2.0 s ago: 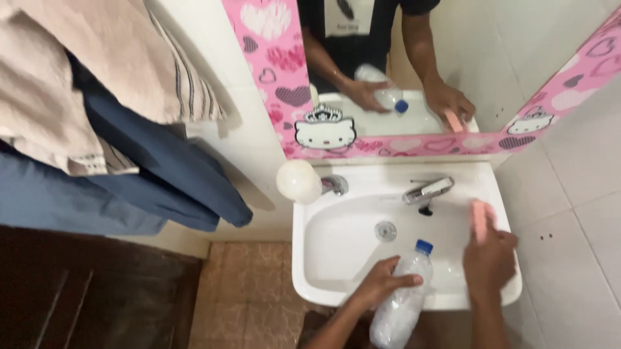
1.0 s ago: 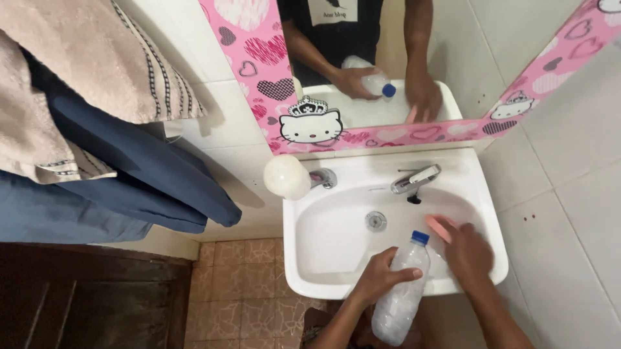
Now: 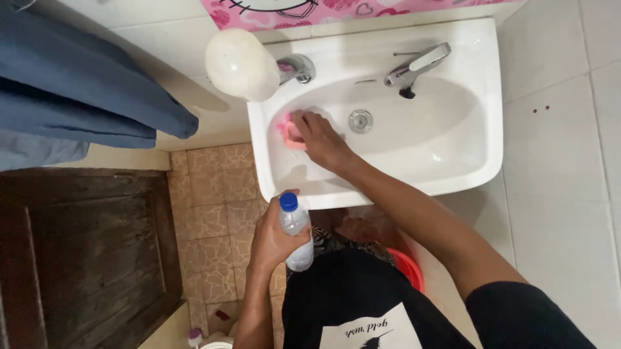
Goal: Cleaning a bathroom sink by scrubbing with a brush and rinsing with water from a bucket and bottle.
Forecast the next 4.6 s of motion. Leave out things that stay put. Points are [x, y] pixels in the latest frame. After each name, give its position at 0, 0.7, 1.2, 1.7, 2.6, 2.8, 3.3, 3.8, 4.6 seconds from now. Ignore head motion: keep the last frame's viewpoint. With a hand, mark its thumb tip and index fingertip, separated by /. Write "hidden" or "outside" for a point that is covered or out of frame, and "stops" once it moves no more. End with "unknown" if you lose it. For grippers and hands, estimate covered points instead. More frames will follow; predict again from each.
clear plastic bottle with blue cap: [296, 234] [301, 235] [429, 176] [463, 108] [397, 53] [403, 53] [411, 56] [418, 67] [428, 43]
pink scrub brush: [292, 131] [342, 103] [426, 108] [430, 91] [441, 50] [480, 26] [465, 64] [471, 63] [494, 114]
left hand: [308, 227]/[294, 189] [310, 225]/[297, 191] [421, 134]/[421, 123] [465, 83]/[460, 81] [416, 94]/[406, 37] [415, 98]/[409, 41] [411, 102]/[410, 47] [404, 105]/[410, 62] [393, 112]/[411, 79]
right hand: [298, 132]/[294, 117] [347, 110]/[348, 98] [427, 112]/[428, 114] [442, 114]/[444, 100] [463, 41]/[470, 41] [484, 32]/[487, 31] [463, 56]/[474, 41] [472, 70]/[463, 74] [505, 103]/[495, 102]

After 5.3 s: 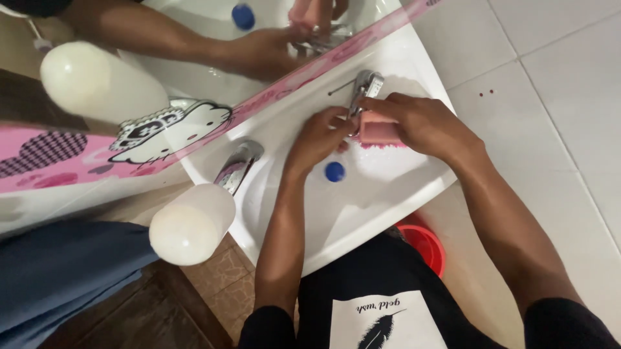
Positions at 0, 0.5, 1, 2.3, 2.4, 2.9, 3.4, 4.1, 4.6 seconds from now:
pink scrub brush: [380, 130] [413, 121] [396, 113] [369, 100] [369, 133] [374, 131] [382, 109] [365, 106] [370, 124]
chrome faucet with lever: [365, 94] [366, 96] [366, 97] [370, 82] [373, 90] [372, 92] [369, 89] [374, 78] [379, 84]
left hand: [352, 119]/[351, 115] [356, 118]/[360, 128] [356, 131]/[363, 126] [347, 127]/[359, 121] [346, 126]/[358, 120] [343, 127]/[356, 120] [342, 125]/[355, 120] [348, 127]/[359, 121] [376, 143]/[385, 132]
right hand: [398, 119]/[360, 100] [415, 125]/[403, 111] [382, 135]/[398, 101] [371, 124]/[375, 105] [372, 129]/[380, 112] [380, 135]/[384, 123] [379, 131]/[382, 121] [373, 127]/[379, 111] [374, 143]/[363, 111]

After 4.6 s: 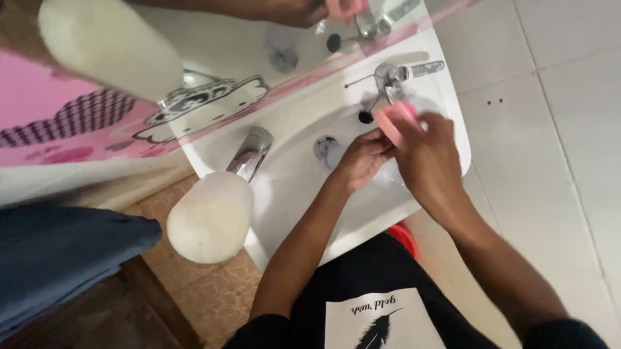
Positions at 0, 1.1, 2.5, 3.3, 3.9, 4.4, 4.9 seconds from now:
clear plastic bottle with blue cap: [340, 156] [340, 156] [340, 156] [349, 169] [325, 263] [323, 315] outside
pink scrub brush: [397, 123] [379, 85] [312, 143] [339, 126] [334, 148] [354, 139] [338, 139]
chrome faucet with lever: [394, 83] [410, 71] [406, 105] stops
left hand: [389, 143]/[399, 132] [386, 132]/[398, 125] [390, 168]/[397, 143] [388, 188]/[396, 167] [333, 260]/[309, 254] [340, 296]/[299, 298] outside
right hand: [398, 142]/[392, 109] [402, 112]/[396, 89] [362, 111]/[366, 96] [335, 139]/[327, 125] [316, 164]/[307, 166] [291, 190]/[281, 185] [330, 150]/[335, 138]

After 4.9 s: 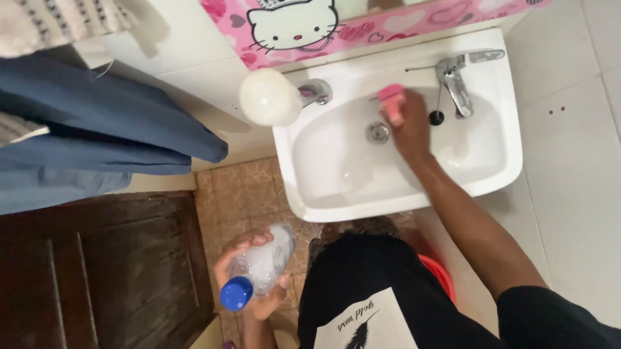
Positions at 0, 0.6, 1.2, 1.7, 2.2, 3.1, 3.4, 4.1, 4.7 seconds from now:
clear plastic bottle with blue cap: [260, 264] [243, 245] [264, 203] [255, 199] [258, 194] [263, 196] stops
pink scrub brush: [392, 104] [332, 178] [357, 190] [356, 174] [334, 200] [316, 192] [315, 201] [318, 149] [305, 140]
left hand: [284, 272]/[245, 244] [262, 246]/[232, 228] [277, 198]/[259, 190] [282, 199]/[277, 189] [285, 191]/[278, 184] [286, 189]/[272, 185] stops
right hand: [382, 113]/[390, 103] [329, 176]/[327, 169] [349, 203]/[344, 196] [351, 185]/[344, 177] [331, 210]/[328, 203] [319, 195]/[312, 188] [313, 189]/[306, 180] [318, 171]/[309, 161] [301, 152]/[302, 120]

